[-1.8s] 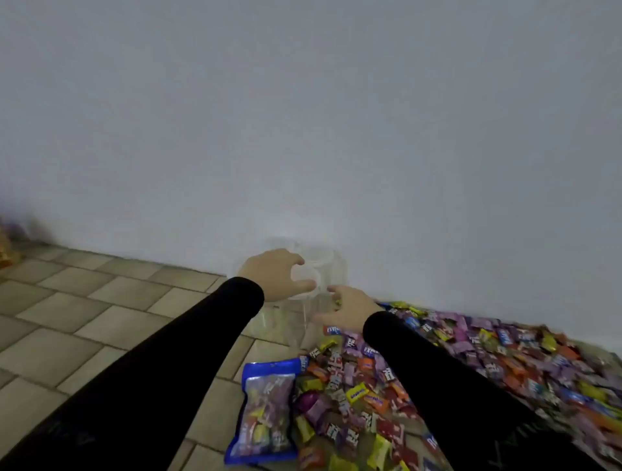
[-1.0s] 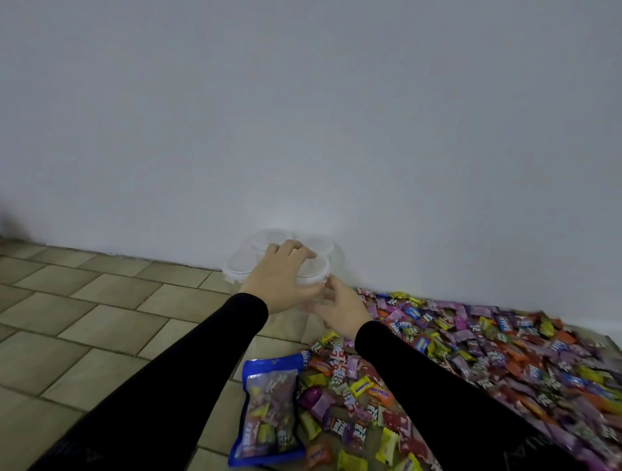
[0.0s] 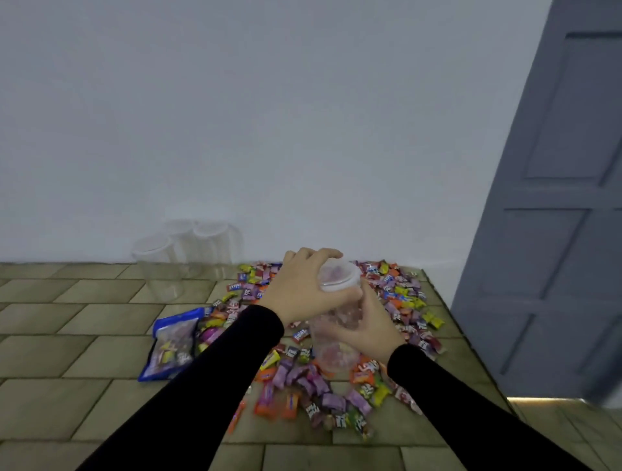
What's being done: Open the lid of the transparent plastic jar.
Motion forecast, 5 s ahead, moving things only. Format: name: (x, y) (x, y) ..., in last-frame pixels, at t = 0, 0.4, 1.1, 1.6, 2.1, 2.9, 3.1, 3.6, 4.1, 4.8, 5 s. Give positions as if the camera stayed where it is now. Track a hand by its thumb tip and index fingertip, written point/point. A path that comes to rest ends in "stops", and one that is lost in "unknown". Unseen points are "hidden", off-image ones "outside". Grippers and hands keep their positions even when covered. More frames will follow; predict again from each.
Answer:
transparent plastic jar: (337, 325) (407, 396) (402, 393) (387, 378) (386, 376) (394, 387) (394, 400) (381, 369) (397, 379) stops
round clear lid with white rim: (337, 275) (408, 341) (409, 355) (402, 344) (399, 343) (414, 358) (411, 355) (402, 348) (429, 358) (343, 379) (328, 448)
left hand: (361, 291)/(346, 255) (436, 357)/(410, 316) (420, 329)/(397, 310) (377, 307)/(356, 333) (385, 315)/(379, 337) (439, 319)/(417, 318) (427, 345)/(405, 331) (414, 344)/(389, 312) (414, 368)/(411, 331) (311, 328)/(311, 325) (318, 381)/(316, 392)
right hand: (319, 318)/(336, 275) (384, 392)/(391, 335) (382, 400)/(387, 350) (373, 392)/(384, 335) (373, 392)/(382, 334) (380, 396)/(390, 339) (383, 392)/(388, 346) (410, 361)/(397, 338) (382, 400)/(390, 344) (383, 403)/(402, 339) (383, 408)/(403, 340)

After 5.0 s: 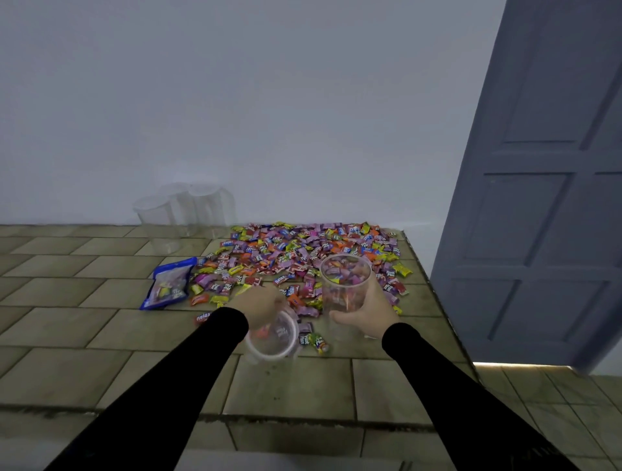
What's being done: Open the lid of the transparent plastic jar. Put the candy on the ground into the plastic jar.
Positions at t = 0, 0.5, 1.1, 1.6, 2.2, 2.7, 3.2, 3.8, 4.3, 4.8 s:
round clear lid with white rim: (271, 334) (266, 363) (262, 345) stops
handful of yellow and dark wrapped candies: hidden hidden hidden hidden hidden hidden (310, 274) (310, 231) (323, 240) (327, 257)
handful of pink and mixed wrapped candies: hidden hidden hidden hidden hidden hidden (368, 282) (372, 220) (372, 215) (367, 217)
left hand: (279, 302)/(277, 311) (283, 333)/(291, 334) (315, 341)/(314, 319) (307, 317)/(316, 298) (324, 304)/(318, 295) (307, 299)/(314, 288) (312, 270)/(317, 268) (317, 226)/(319, 221) (330, 236)/(334, 229) (337, 260)/(342, 254)
right hand: (326, 316)/(350, 268) (325, 319)/(350, 273) (365, 314)/(364, 300) (365, 312)/(360, 294) (344, 302)/(348, 287) (345, 306)/(345, 290) (355, 289)/(354, 274) (377, 217)/(367, 223) (376, 208)/(365, 210) (373, 211)/(363, 216)

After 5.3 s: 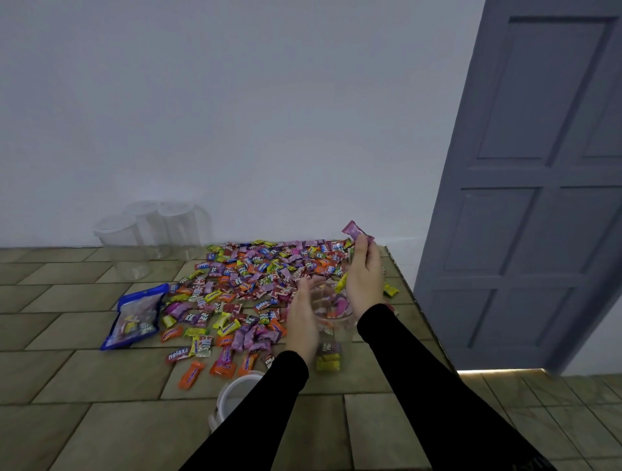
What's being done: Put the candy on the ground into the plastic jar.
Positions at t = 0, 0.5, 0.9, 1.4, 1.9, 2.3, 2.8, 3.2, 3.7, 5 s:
handful of pink and mixed wrapped candies: (353, 241) (341, 248) (341, 246) (333, 252) (333, 275) (329, 349) hidden hidden hidden hidden
left hand: (302, 274)/(331, 279) (298, 270)/(330, 278) (297, 272)/(329, 279) (299, 271)/(327, 279) (298, 272)/(327, 282) (299, 271)/(328, 280) (299, 259)/(317, 267) (370, 238)/(373, 232) (401, 288)/(386, 277) (368, 294)/(359, 283)
right hand: (360, 235)/(347, 239) (348, 240)/(332, 245) (344, 245)/(334, 247) (334, 244)/(323, 255) (330, 262)/(332, 279) (332, 260)/(332, 258) (360, 241)/(355, 243) (390, 252)/(386, 260) (392, 256)/(391, 259) (345, 249)/(348, 256)

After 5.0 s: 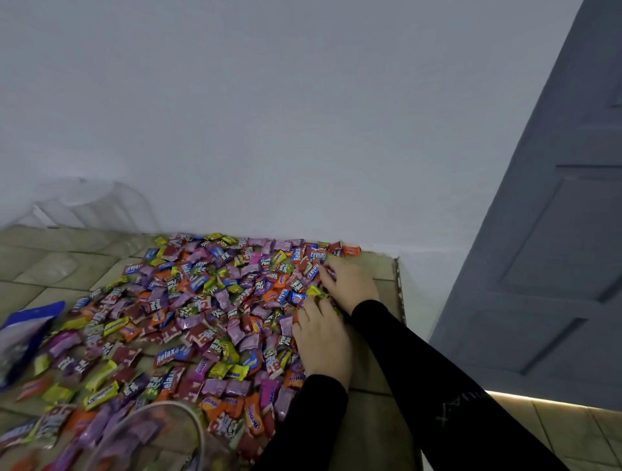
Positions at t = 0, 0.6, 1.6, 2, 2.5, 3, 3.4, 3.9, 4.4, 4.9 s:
handful of mostly yellow wrapped candies: hidden (307, 301) (312, 294) (323, 273) (229, 279) (51, 382) (32, 401) (47, 405) outside hidden
handful of red and pink wrapped candies: hidden (325, 282) (342, 273) (346, 263) (302, 282) (189, 369) (193, 380) (188, 374) (158, 393) (167, 385)
left hand: (345, 342)/(332, 324) (319, 336)/(321, 320) (312, 298)/(310, 285) (322, 274)/(324, 260) (239, 274)/(245, 261) (77, 366)/(96, 347) (41, 390)/(93, 353) (84, 382)/(83, 383) (125, 396)/(107, 398) (86, 370)/(185, 400)
right hand: (320, 264)/(327, 273) (313, 275)/(316, 280) (343, 248)/(333, 276) (363, 238)/(340, 255) (329, 230)/(292, 263) (193, 306)/(198, 348) (198, 343)/(212, 356) (182, 333)/(215, 344) (146, 338)/(179, 370) (169, 325)/(171, 313)

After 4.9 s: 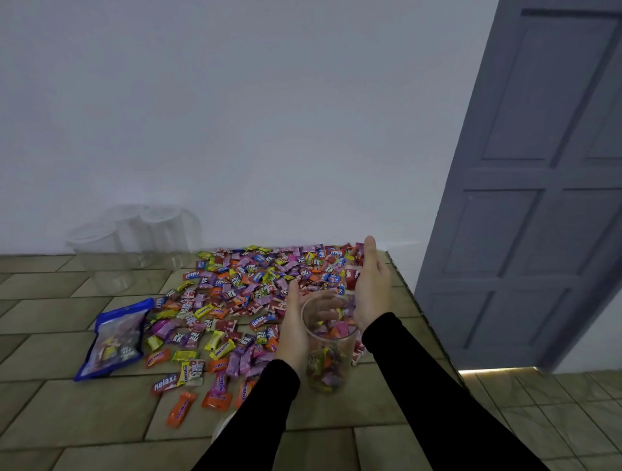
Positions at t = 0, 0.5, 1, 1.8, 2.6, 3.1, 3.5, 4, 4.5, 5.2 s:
left hand: (295, 278)/(340, 294) (293, 275)/(336, 293) (295, 275)/(334, 292) (293, 273)/(331, 292) (308, 241)/(321, 247) (389, 305)/(378, 285) (396, 313)/(382, 318) (373, 296)/(359, 287) (353, 292)/(346, 281) (353, 294)/(343, 283)
right hand: (365, 231)/(348, 237) (350, 250)/(342, 264) (334, 259)/(338, 254) (334, 270)/(325, 269) (362, 236)/(341, 244) (388, 272)/(380, 279) (378, 273)/(372, 271) (345, 256)/(343, 244) (341, 266)/(339, 263) (344, 255)/(349, 269)

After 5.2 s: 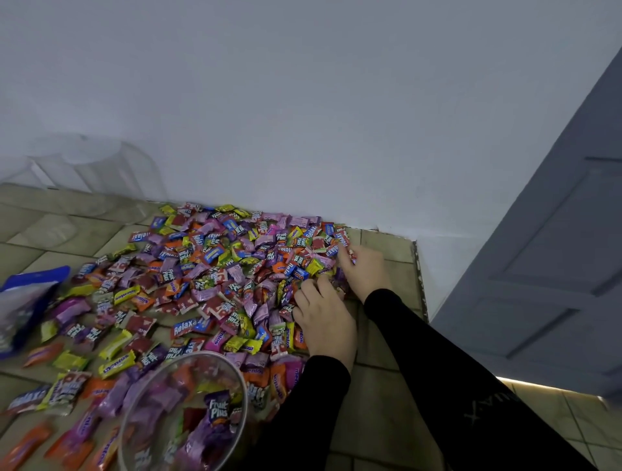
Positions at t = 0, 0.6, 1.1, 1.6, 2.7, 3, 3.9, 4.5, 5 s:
handful of purple and yellow wrapped candies: hidden hidden (333, 268) (311, 236) (98, 361) (112, 380) (171, 470) hidden hidden
handful of purple and orange wrapped candies: (348, 253) (360, 257) (375, 262) (363, 253) (269, 318) (259, 323) (257, 320) (254, 340) (216, 409)
left hand: (339, 304)/(326, 286) (332, 303)/(329, 288) (349, 274)/(347, 259) (312, 232)/(310, 213) (107, 345)/(149, 330) (145, 368)/(157, 362) (146, 331)/(225, 337) (136, 331)/(228, 354) (146, 322)/(229, 343)
right hand: (339, 243)/(346, 264) (361, 237)/(359, 266) (397, 230)/(381, 266) (388, 216)/(364, 256) (254, 285)/(264, 316) (249, 284)/(259, 311) (241, 279)/(255, 327) (238, 302)/(222, 326) (216, 315)/(198, 307)

